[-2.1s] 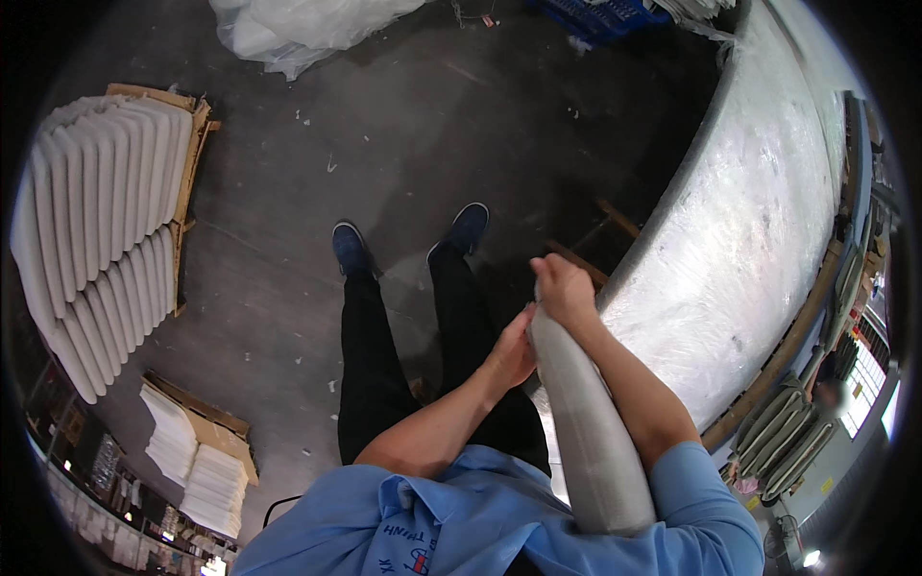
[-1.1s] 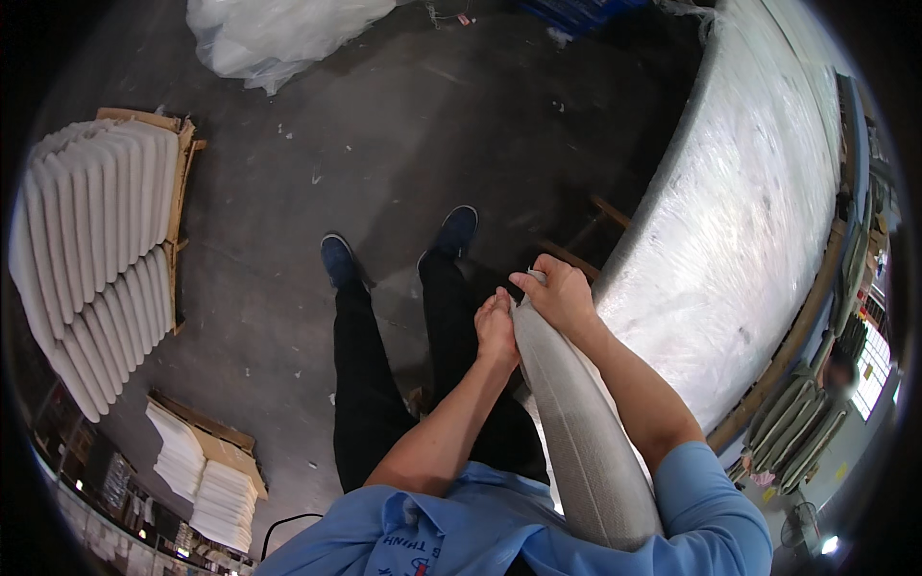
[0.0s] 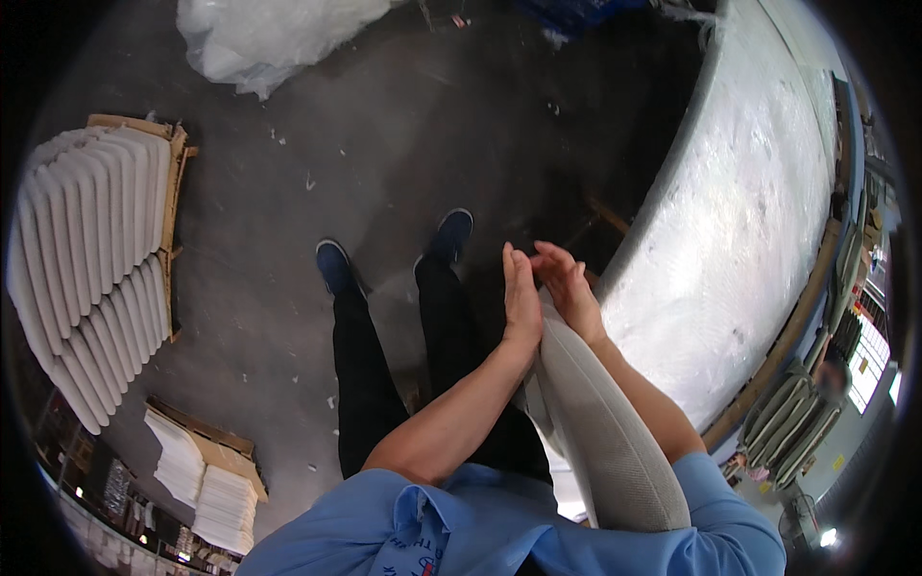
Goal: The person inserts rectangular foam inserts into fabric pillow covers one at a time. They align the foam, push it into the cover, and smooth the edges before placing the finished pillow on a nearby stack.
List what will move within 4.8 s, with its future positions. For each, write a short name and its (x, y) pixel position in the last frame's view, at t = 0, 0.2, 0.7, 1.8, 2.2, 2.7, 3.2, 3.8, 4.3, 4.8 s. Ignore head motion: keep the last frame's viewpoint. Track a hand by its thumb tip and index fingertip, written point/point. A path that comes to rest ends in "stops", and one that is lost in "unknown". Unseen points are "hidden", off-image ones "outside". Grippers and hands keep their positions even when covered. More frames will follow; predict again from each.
beige fabric-covered cushion: (601, 418) (591, 422) (603, 425) (584, 420) (588, 425) (582, 429) (593, 428) (581, 437) (584, 423) (595, 423)
left hand: (509, 244)/(515, 239) (500, 204)/(500, 195) (517, 251)/(512, 237) (467, 262)/(473, 252) (472, 247)/(481, 239) (496, 288)/(480, 247) (496, 296)/(502, 289) (508, 324)/(534, 322) (497, 317)/(507, 317) (508, 286)/(518, 296)
right hand: (576, 263)/(533, 243) (569, 263)/(529, 243) (598, 264)/(549, 238) (579, 235)/(531, 210) (579, 258)/(531, 236) (610, 273)/(554, 226) (597, 269)/(556, 228) (514, 299)/(522, 298) (517, 282)/(525, 290) (526, 269)/(533, 287)

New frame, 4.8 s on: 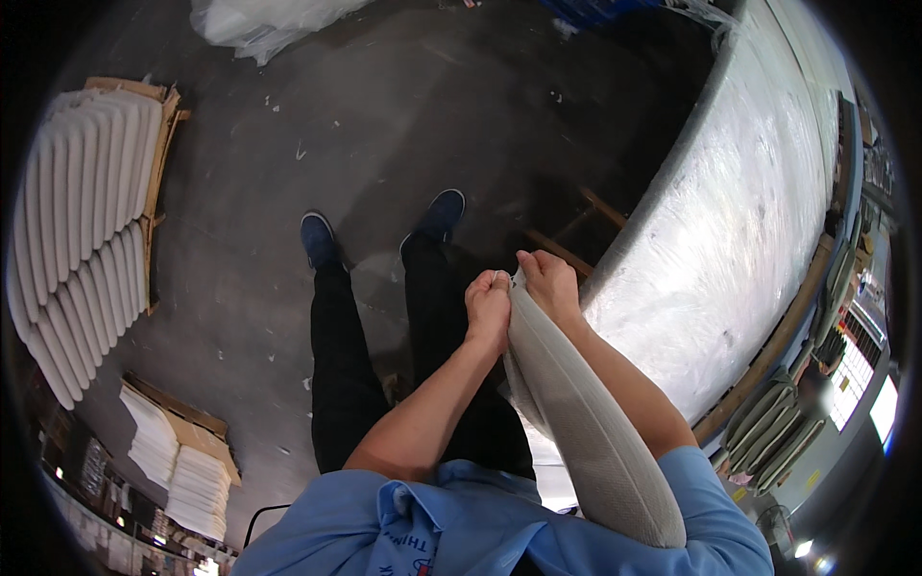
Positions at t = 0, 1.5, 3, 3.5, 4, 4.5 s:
beige fabric-covered cushion: (588, 415) (544, 439) (588, 410) (586, 436) (582, 514) (610, 513)
left hand: (502, 268)/(511, 278) (503, 277)/(516, 283) (519, 274)/(540, 290) (495, 296)/(495, 294) (558, 428)/(572, 420) (651, 481)/(637, 447)
right hand: (522, 249)/(528, 269) (517, 265)/(512, 250) (601, 255)/(584, 256) (583, 361)/(571, 359) (659, 509)/(659, 497) (617, 542)/(622, 514)

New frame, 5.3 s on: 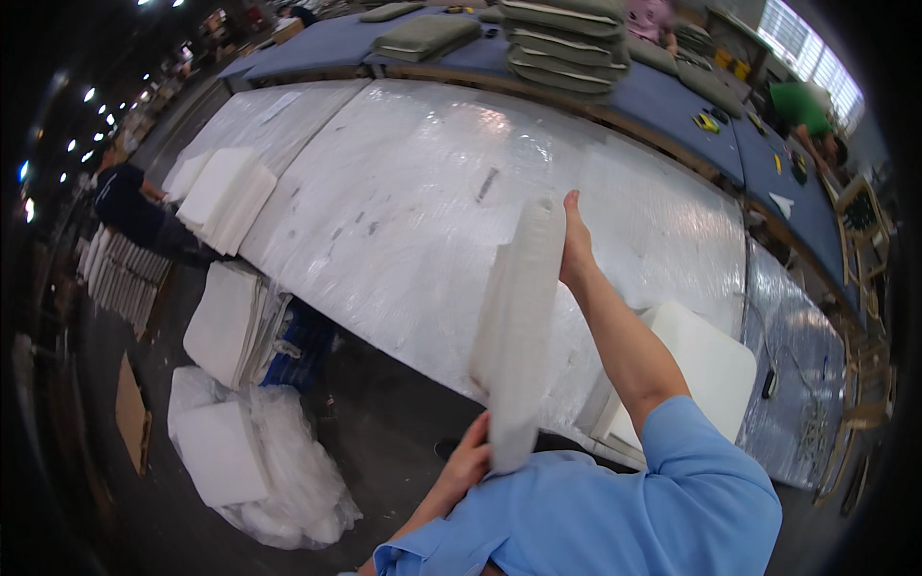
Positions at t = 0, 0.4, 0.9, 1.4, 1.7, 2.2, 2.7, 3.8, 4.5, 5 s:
beige fabric-covered cushion: (521, 331) (520, 320) (437, 343) (411, 384) (408, 378) (453, 379) (489, 362) (473, 373) (481, 368) (487, 366)
left hand: (491, 448)/(493, 415) (516, 468)/(532, 437) (424, 441)/(413, 407) (415, 425)/(385, 388) (425, 426)/(397, 388) (465, 419)/(437, 387) (463, 405)/(444, 399) (465, 404)/(453, 400) (462, 402)/(458, 395) (454, 395)/(454, 388)
right hand: (577, 194)/(542, 209) (539, 286)/(559, 232) (510, 325)/(477, 275) (477, 360)/(431, 324) (435, 410)/(390, 385) (422, 387)/(416, 382) (424, 387)/(428, 382) (423, 397)/(427, 391) (428, 400)/(432, 393) (436, 397)/(440, 387)

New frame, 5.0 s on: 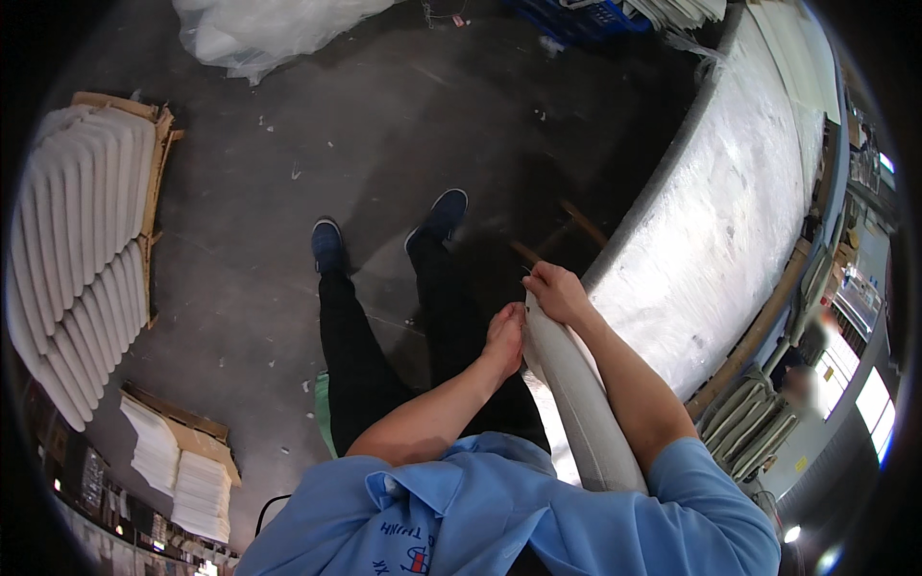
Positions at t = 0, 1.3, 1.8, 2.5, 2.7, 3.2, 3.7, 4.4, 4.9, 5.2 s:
beige fabric-covered cushion: (579, 396) (553, 414) (565, 409) (553, 410) (545, 415) (505, 429) (528, 426) (511, 416) (496, 408) (505, 413)
left hand: (523, 301)/(534, 303) (505, 291)/(527, 305) (520, 292)/(539, 299) (525, 283)/(537, 293) (531, 291)/(541, 301) (533, 298)/(541, 307) (555, 309)/(559, 295) (591, 300)/(588, 278) (594, 332)/(580, 318) (590, 316)/(584, 309)
right hand: (524, 278)/(535, 281) (532, 260)/(532, 263) (528, 265)/(529, 266) (523, 260)/(521, 260) (523, 257)/(521, 256) (524, 250)/(524, 252) (601, 251)/(598, 247) (603, 361)/(602, 354) (598, 348)/(590, 350) (607, 339)/(597, 341)

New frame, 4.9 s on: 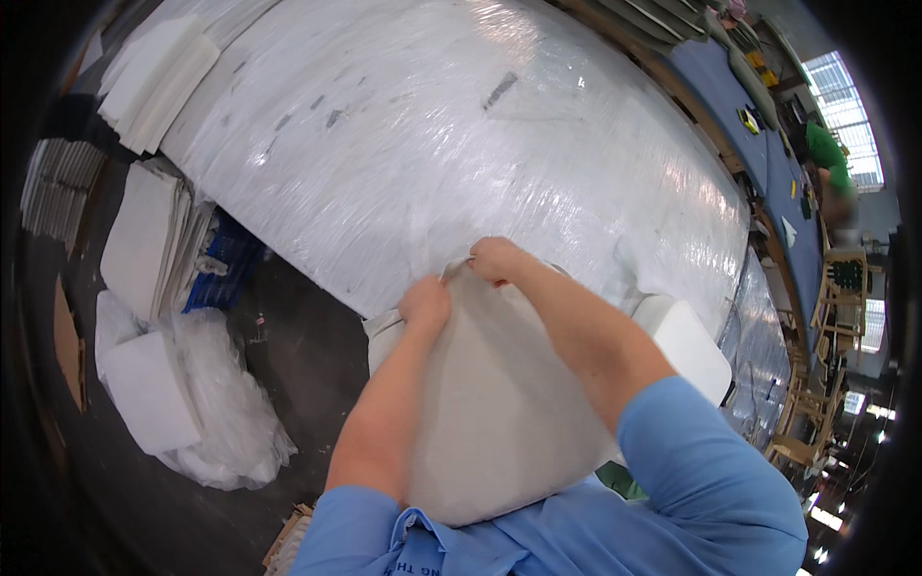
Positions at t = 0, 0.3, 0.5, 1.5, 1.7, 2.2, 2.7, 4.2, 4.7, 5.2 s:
beige fabric-covered cushion: (497, 396) (503, 390) (500, 391) (492, 384) (494, 382) (494, 388) (506, 391) (500, 345) (488, 385) (532, 390)
left hand: (443, 281)/(435, 289) (429, 283)/(424, 286) (428, 280)/(421, 282) (398, 294)/(391, 303) (399, 288)/(391, 295) (400, 291)/(392, 298) (385, 318)/(374, 296) (338, 387)/(367, 356) (454, 485)/(464, 439) (357, 476)/(364, 444)
right hand: (468, 268)/(477, 272) (458, 258)/(467, 263) (455, 249)/(465, 256) (487, 251)/(494, 256) (490, 249)/(497, 253) (494, 246)/(500, 251) (501, 269)/(505, 264) (691, 258)/(662, 240) (589, 352)/(652, 330) (615, 413)/(635, 376)

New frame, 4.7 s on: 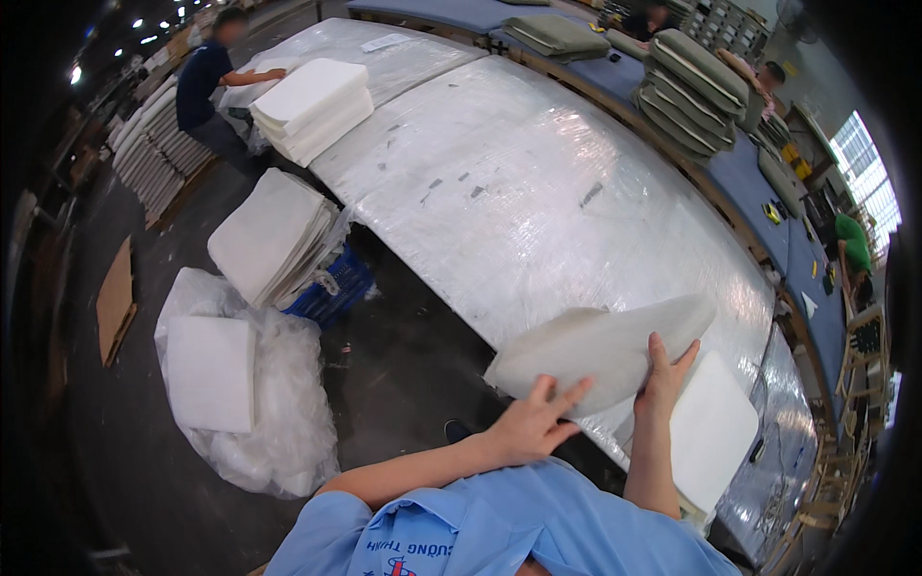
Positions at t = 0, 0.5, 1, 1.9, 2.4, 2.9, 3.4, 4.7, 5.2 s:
beige fabric-covered cushion: (598, 354) (613, 390) (638, 334) (561, 399) (533, 398) (538, 406) (548, 399) (550, 395) (543, 393)
left hand: (569, 426)/(585, 381) (480, 432)/(492, 406) (440, 370)/(449, 345) (536, 325)/(526, 304) (514, 303)/(509, 300) (557, 320)/(547, 320) (556, 309)/(543, 314) (540, 304)/(528, 307) (524, 303)/(518, 304)
right hand: (658, 335)/(694, 337) (673, 399)/(685, 381) (674, 365)/(681, 307) (604, 326)/(595, 319) (566, 332)/(563, 327) (567, 330)/(573, 342) (573, 315)/(572, 325) (607, 326)/(605, 339) (609, 338)/(613, 344)

